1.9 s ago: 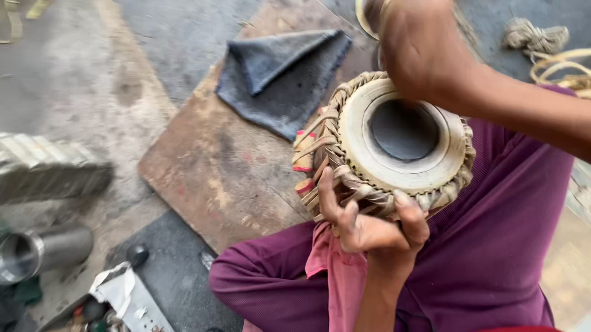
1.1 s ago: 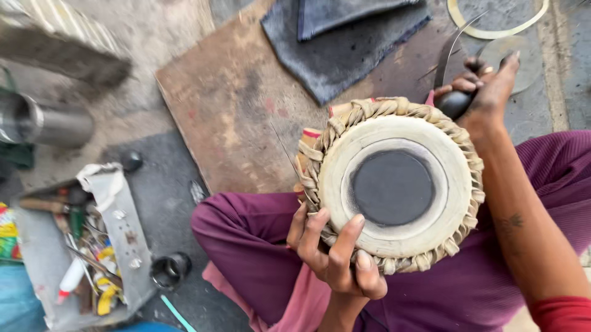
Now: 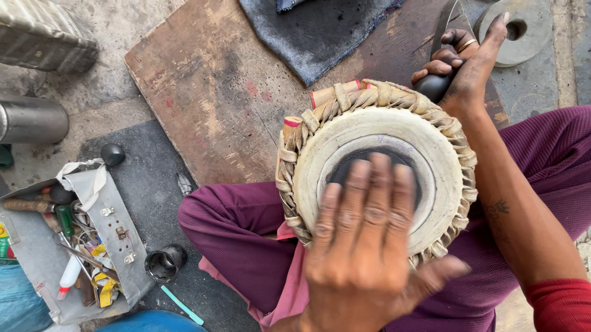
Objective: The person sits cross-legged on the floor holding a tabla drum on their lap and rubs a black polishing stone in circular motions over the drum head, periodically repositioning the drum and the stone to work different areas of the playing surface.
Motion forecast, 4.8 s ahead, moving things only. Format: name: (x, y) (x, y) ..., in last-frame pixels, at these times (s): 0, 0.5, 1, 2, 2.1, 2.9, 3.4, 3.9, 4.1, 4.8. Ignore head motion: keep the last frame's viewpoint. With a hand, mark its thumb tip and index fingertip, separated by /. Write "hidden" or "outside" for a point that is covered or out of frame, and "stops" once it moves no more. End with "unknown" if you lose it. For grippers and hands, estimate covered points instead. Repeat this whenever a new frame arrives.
tabla drum: (377, 177) (384, 179) (381, 177) (372, 175) (365, 175) (328, 177) (331, 169) (376, 148) (383, 172) (382, 166)
black polishing stone: (433, 87) (546, 136) (353, 265) hidden hidden hidden hidden hidden (368, 200) (430, 193)
left hand: (437, 272)/(383, 195) (396, 278)/(382, 227) (396, 246)/(321, 226) (352, 143)/(352, 169) (325, 131)/(320, 159) (301, 141)/(298, 157) (316, 125)/(320, 154) (425, 244)/(357, 182) (308, 271)/(270, 193) (344, 212)/(298, 186)
right hand: outside/(450, 25) outside/(542, 82) (410, 199)/(406, 156) (487, 71)/(454, 76) (471, 82)/(441, 85) (396, 125)/(386, 108) (416, 97)/(401, 89) (453, 86)/(449, 61) (397, 173)/(419, 136) (418, 190)/(440, 158)

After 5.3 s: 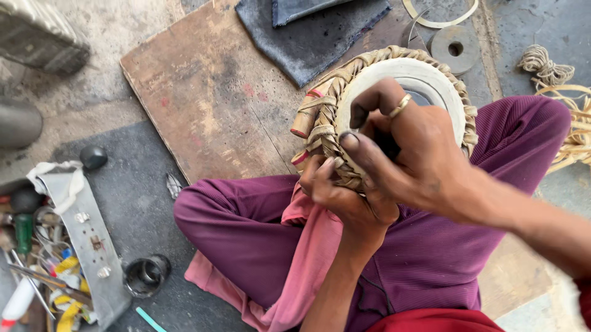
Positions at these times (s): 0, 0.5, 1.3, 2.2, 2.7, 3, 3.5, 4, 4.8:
tabla drum: (388, 124) (406, 103) (428, 92) (433, 90) (436, 92) (433, 88) (431, 83) (436, 90) (434, 92)
left hand: (373, 174)/(334, 160) (397, 150)/(384, 120) (429, 136)/(395, 123) (438, 127)/(416, 119) (446, 130)/(424, 122) (446, 134)/(422, 128) (449, 134)/(424, 130) (464, 130)/(436, 126) (441, 147)/(412, 148)

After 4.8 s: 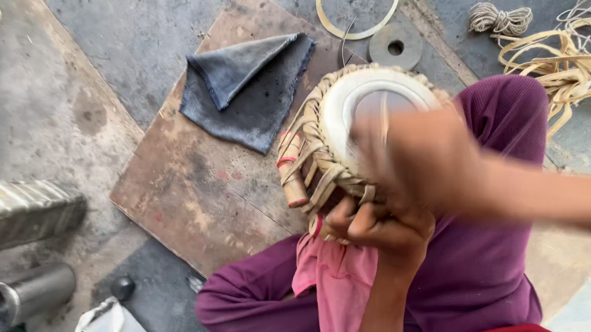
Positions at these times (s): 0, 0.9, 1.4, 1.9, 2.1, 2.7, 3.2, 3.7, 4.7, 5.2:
tabla drum: (368, 143) (353, 203) (350, 199) (345, 200) (346, 200) (330, 212) (296, 236) (291, 244) stops
black polishing stone: hidden (405, 162) (329, 220) (324, 270) (318, 271) (296, 277) (274, 268) hidden hidden hidden
left hand: (396, 199)/(369, 208) (357, 288)/(335, 283) (379, 273)/(318, 293) (343, 246)/(317, 251) (341, 236)/(323, 241) (242, 252)/(294, 249) (269, 231)/(253, 245) (269, 208)/(263, 213) (277, 221)/(283, 213) (269, 227)/(279, 212)
right hand: (360, 79)/(369, 85) (444, 88)/(406, 117) (336, 186)/(308, 181) (401, 74)/(371, 86) (395, 76)/(368, 88) (372, 104)/(358, 119) (323, 137)/(320, 147) (320, 124)/(311, 139) (318, 130)/(310, 142) (314, 135)/(305, 146)

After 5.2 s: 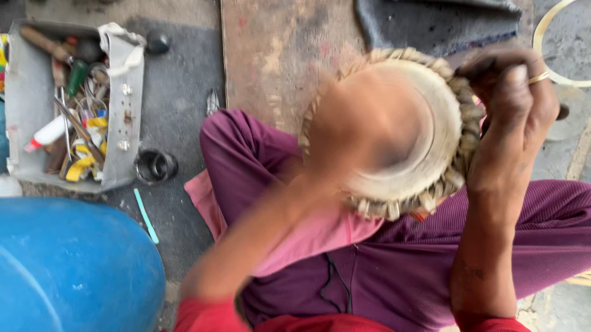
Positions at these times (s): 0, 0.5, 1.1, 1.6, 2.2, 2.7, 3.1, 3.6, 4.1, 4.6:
tabla drum: (392, 136) (398, 138) (393, 137) (424, 138) (467, 142) (457, 147) (460, 142) (491, 137) (512, 141) (533, 134)
black polishing stone: hidden hidden hidden (425, 140) (476, 171) (522, 199) (485, 164) hidden hidden hidden
left hand: (391, 105)/(421, 100) (388, 91)/(429, 84) (362, 26)/(409, 6) (431, 125)/(430, 130) (350, 129)/(343, 111) (410, 197)/(426, 147) (428, 190)/(440, 153) (451, 173)/(456, 133) (471, 174)/(476, 127) (481, 168)/(505, 124)
right hand: (512, 79)/(470, 86) (518, 73)/(487, 73) (528, 80)/(545, 57) (542, 87)/(532, 79) (404, 200)/(402, 167) (567, 144)/outside (584, 125)/(542, 95) (565, 104)/(572, 78) outside outside

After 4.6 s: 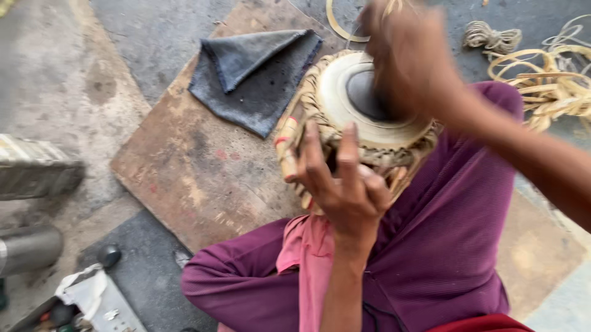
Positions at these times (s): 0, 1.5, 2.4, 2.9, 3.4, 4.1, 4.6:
tabla drum: (360, 124) (346, 126) (346, 137) (345, 140) (350, 131) (351, 138) (347, 146)
left hand: (360, 167)/(345, 127) (406, 160)/(336, 160) (411, 177)/(344, 175) (404, 179)/(338, 179) (407, 182)/(340, 184) (407, 186)/(342, 195) (402, 196)/(339, 208)
right hand: (376, 33)/(368, 41) (330, 24)/(342, 41) (346, 60)/(339, 25) (343, 70)/(331, 44) (344, 48)/(353, 51) (334, 116)/(334, 118) (356, 86)/(342, 83)

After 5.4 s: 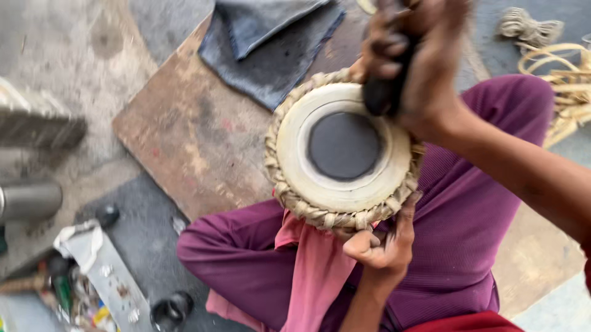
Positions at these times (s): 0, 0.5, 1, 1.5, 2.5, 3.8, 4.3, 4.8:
tabla drum: (344, 150) (348, 162) (340, 148) (340, 148) (349, 158) (330, 157) (306, 166) (302, 167)
black polishing stone: (384, 88) (415, 117) (409, 116) (343, 177) hidden hidden hidden hidden
left hand: (405, 202)/(353, 216) (421, 227)/(377, 242) (385, 243)/(344, 266) (381, 190)/(310, 159) (324, 106)/(318, 112) unknown
right hand: outside/(396, 38) (532, 8)/(459, 46) (516, 13)/(450, 51) (350, 118)/(328, 103) (365, 57)/(342, 72) (383, 64)/(336, 79) (351, 92)/(316, 87) (363, 73)/(319, 80)

